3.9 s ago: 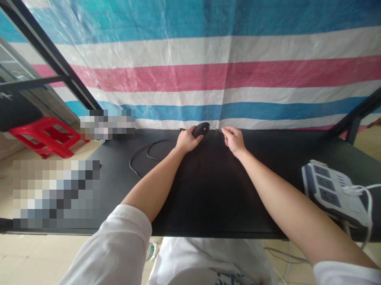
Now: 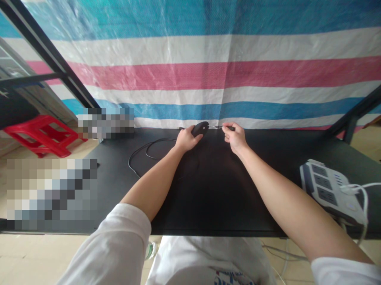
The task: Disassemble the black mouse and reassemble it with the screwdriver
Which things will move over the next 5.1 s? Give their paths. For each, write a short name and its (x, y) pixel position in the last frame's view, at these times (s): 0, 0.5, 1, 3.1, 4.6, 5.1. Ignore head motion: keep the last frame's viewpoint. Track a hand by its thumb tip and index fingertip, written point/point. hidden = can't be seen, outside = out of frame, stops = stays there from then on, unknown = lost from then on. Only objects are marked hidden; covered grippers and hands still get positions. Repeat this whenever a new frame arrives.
right hand: (220, 125)/(223, 126) (226, 119)/(223, 128) (221, 123)/(225, 127) (223, 123)/(226, 126) (224, 122)/(226, 125) (229, 118)/(226, 127)

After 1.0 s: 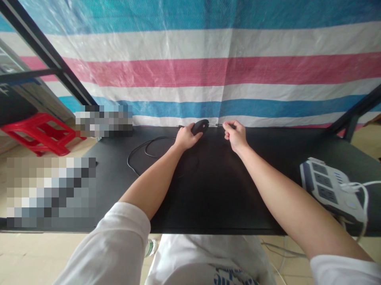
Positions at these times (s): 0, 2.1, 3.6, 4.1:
right hand: (221, 121)/(225, 125) (223, 121)/(226, 124) (224, 120)/(226, 123) (229, 115)/(226, 125)

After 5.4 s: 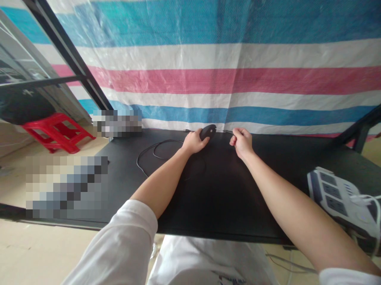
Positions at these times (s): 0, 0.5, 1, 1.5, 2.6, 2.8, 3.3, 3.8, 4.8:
right hand: (231, 127)/(235, 131) (238, 122)/(233, 131) (231, 130)/(237, 130) (231, 127)/(233, 132) (230, 126)/(233, 131) (230, 127)/(233, 130) (236, 122)/(230, 131) (230, 131)/(232, 130) (230, 132)/(231, 130)

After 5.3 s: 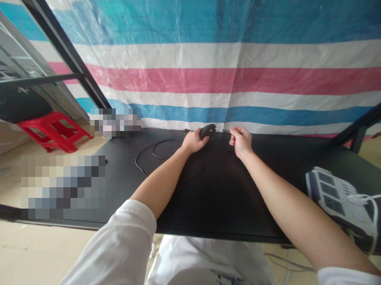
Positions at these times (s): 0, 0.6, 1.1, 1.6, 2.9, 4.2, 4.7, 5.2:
right hand: (229, 130)/(232, 129) (232, 123)/(230, 130) (228, 129)/(230, 128) (229, 129)/(231, 130) (229, 132)/(232, 130) (236, 122)/(230, 131) (229, 128)/(233, 129) (233, 122)/(231, 130)

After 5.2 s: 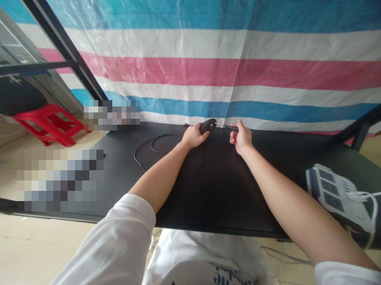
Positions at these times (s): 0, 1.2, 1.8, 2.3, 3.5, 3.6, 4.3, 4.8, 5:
black wired mouse: (208, 126) (208, 126) (210, 128) (213, 130) (214, 131) (214, 131) (214, 131) (210, 128) (210, 128)
small black-handled screwdriver: (232, 127) hidden (227, 134) hidden hidden hidden hidden (221, 137) (222, 136)

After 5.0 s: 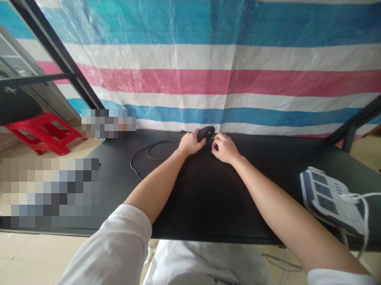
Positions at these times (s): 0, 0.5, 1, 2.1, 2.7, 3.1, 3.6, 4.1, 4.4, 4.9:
black wired mouse: (205, 134) (205, 134) (205, 134) (205, 134) (206, 134) (206, 134) (207, 134) (208, 133) (211, 132) (216, 127)
small black-handled screwdriver: (217, 142) (218, 141) (220, 140) (223, 141) (226, 140) (226, 140) hidden hidden hidden hidden
left hand: (205, 139)/(199, 131) (205, 139)/(200, 131) (204, 139)/(200, 132) (205, 138)/(200, 132) (205, 139)/(199, 129) (204, 139)/(199, 131) (206, 139)/(206, 131) (205, 138)/(203, 127) (199, 137)/(199, 135) (186, 130)/(186, 129)
right hand: (213, 147)/(212, 149) (214, 148)/(213, 151) (218, 141)/(216, 140) (225, 142)/(222, 139) (225, 142)/(225, 138) (224, 143)/(225, 139) (216, 138)/(215, 127) (215, 137)/(217, 130) (218, 136)/(221, 131) (222, 134)/(226, 131)

